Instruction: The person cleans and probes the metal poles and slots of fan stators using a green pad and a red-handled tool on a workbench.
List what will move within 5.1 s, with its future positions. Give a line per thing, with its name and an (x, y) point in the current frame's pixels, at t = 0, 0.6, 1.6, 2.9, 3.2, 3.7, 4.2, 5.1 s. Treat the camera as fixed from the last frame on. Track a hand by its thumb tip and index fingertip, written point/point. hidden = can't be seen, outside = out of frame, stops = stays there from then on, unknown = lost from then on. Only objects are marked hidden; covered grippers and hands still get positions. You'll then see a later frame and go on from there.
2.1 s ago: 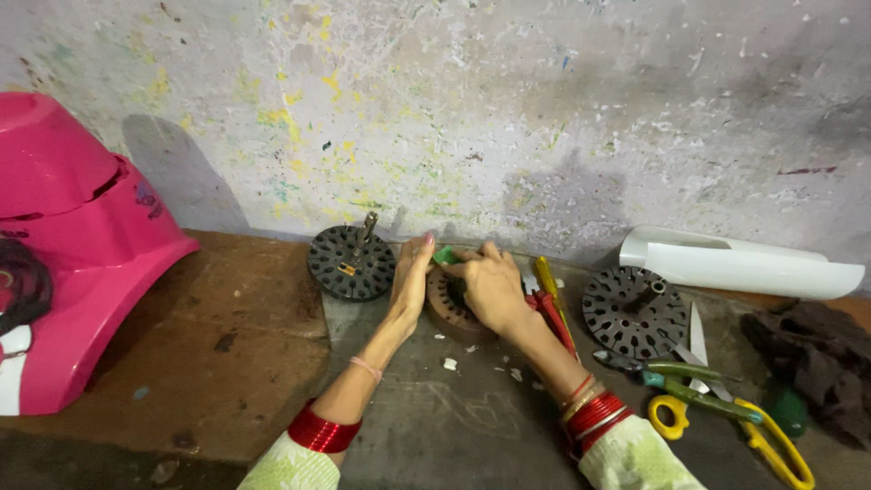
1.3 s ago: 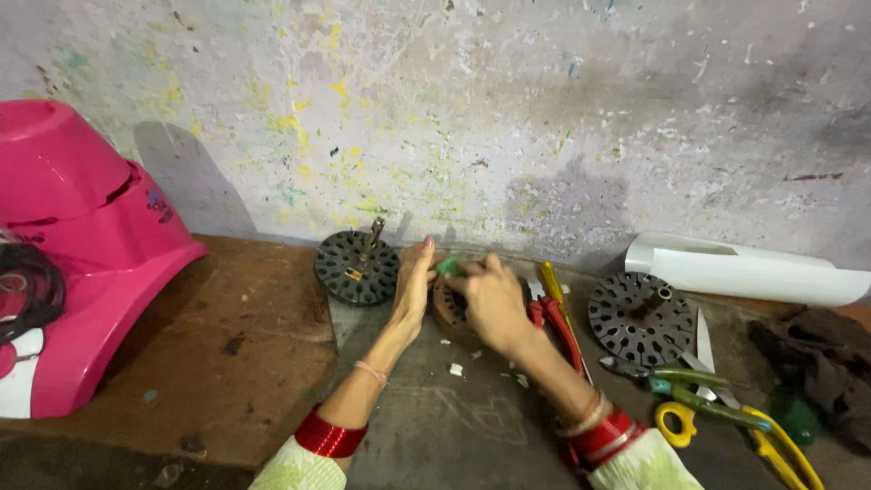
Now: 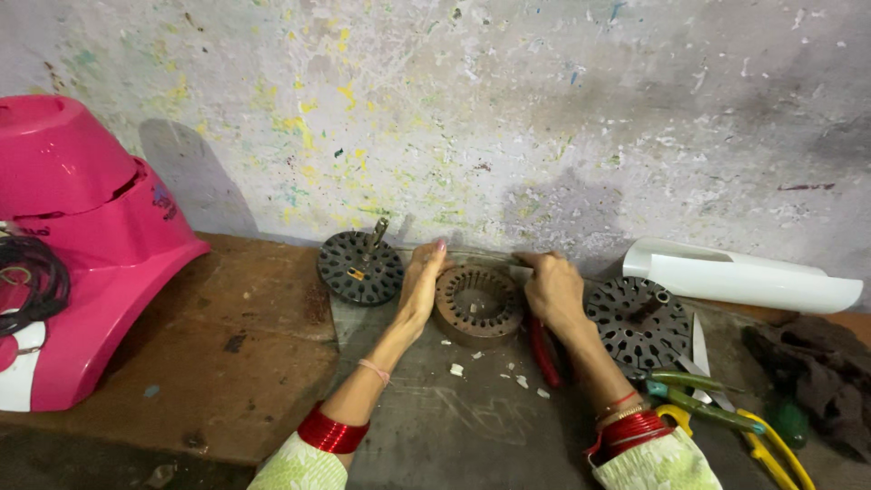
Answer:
right hand: (519, 273)/(519, 259) (500, 300)/(511, 272) (456, 297)/(450, 276) (441, 312)/(451, 276) (441, 310)/(456, 273) (447, 306)/(456, 274) (443, 315)/(450, 279) (445, 308)/(456, 269)

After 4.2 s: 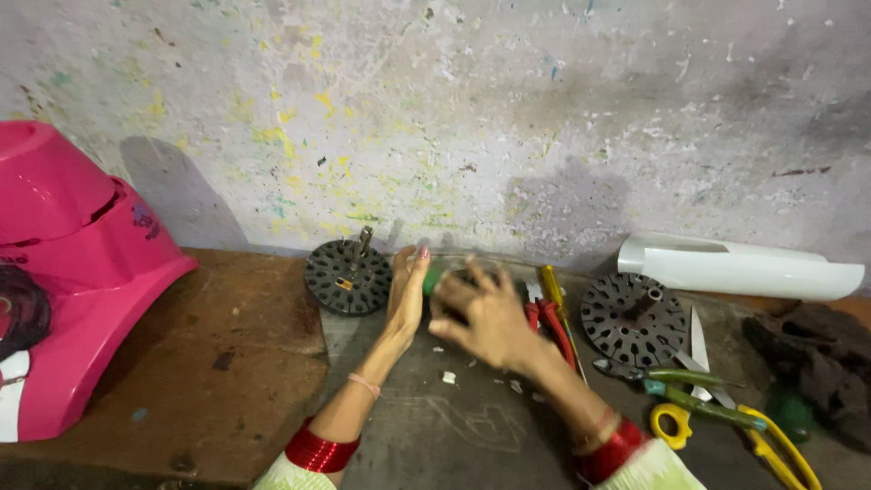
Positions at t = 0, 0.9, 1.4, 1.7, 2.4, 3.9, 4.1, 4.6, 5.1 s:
green scouring pad: (433, 280) (444, 267) (440, 271) (448, 263) (453, 264) (443, 272) (453, 266) stops
right hand: (432, 322)/(439, 284) (434, 314)/(444, 273) (433, 324)/(448, 271) (436, 316)/(453, 271) (444, 313)/(461, 268) (438, 314)/(449, 278) (446, 313)/(456, 274) (439, 320)/(450, 281) (424, 330)/(439, 282)

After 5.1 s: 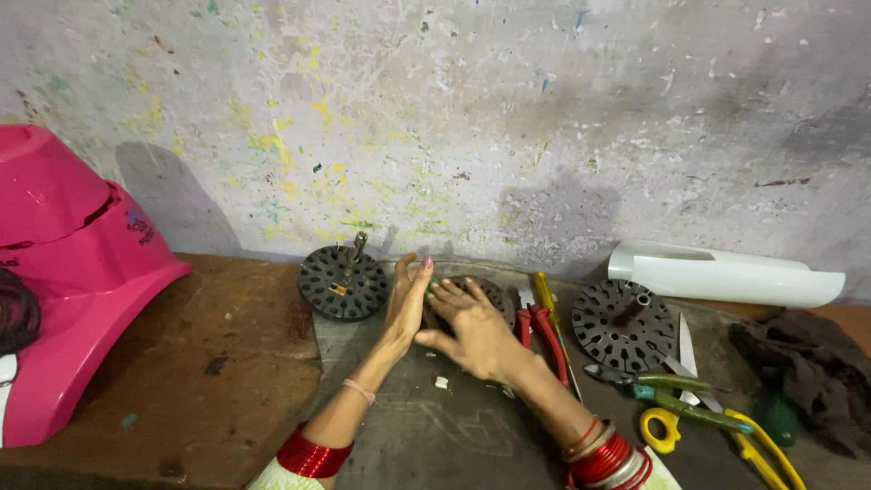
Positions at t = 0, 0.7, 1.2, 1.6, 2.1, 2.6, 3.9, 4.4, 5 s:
green scouring pad: (446, 276) (454, 271) (464, 267) (455, 269) (455, 273) (466, 291) (475, 282) (481, 280) (457, 284)
left hand: (426, 262)/(413, 254) (422, 262)/(412, 256) (424, 264)/(421, 258) (430, 296)/(441, 281) (432, 290)/(439, 265) (452, 303)/(453, 267) (465, 330)/(463, 279) (463, 331)/(460, 281) (417, 256)/(429, 260)
right hand: (418, 337)/(433, 289) (444, 314)/(458, 273) (445, 314)/(465, 270) (440, 326)/(460, 274) (440, 331)/(457, 277) (450, 322)/(456, 278) (454, 327)/(475, 277) (459, 328)/(483, 275) (439, 340)/(456, 280)

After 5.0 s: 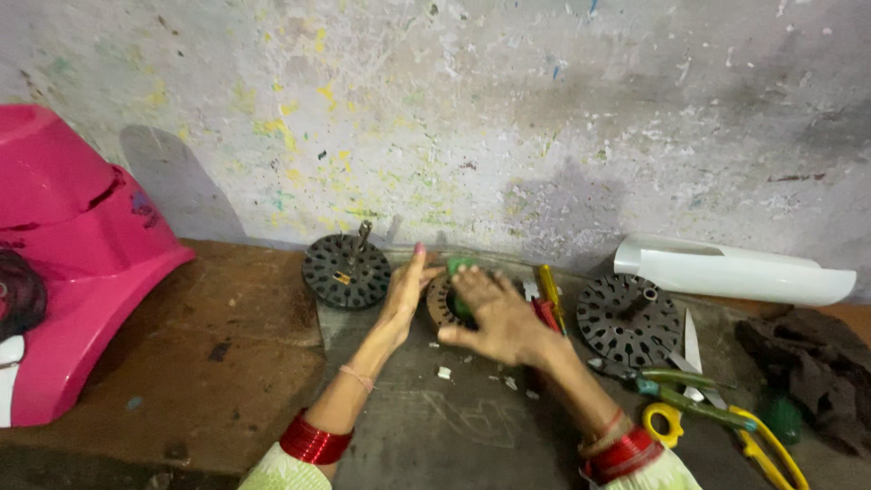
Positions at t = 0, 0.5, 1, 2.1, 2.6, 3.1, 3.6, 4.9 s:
green scouring pad: (459, 278) (456, 269) (467, 266) (461, 273) (453, 274) (473, 270) (473, 265) (458, 275)
left hand: (418, 248)/(431, 253) (414, 249)/(436, 258) (394, 240)/(433, 252) (457, 280)/(446, 261) (452, 278)/(447, 259) (445, 277)/(443, 258) (443, 273)/(445, 255) (450, 279)/(450, 258)
right hand: (439, 333)/(457, 274) (444, 320)/(455, 272) (447, 317)/(463, 269) (443, 325)/(456, 279) (439, 328)/(449, 280) (450, 316)/(468, 268) (446, 317)/(466, 266) (440, 325)/(456, 278)

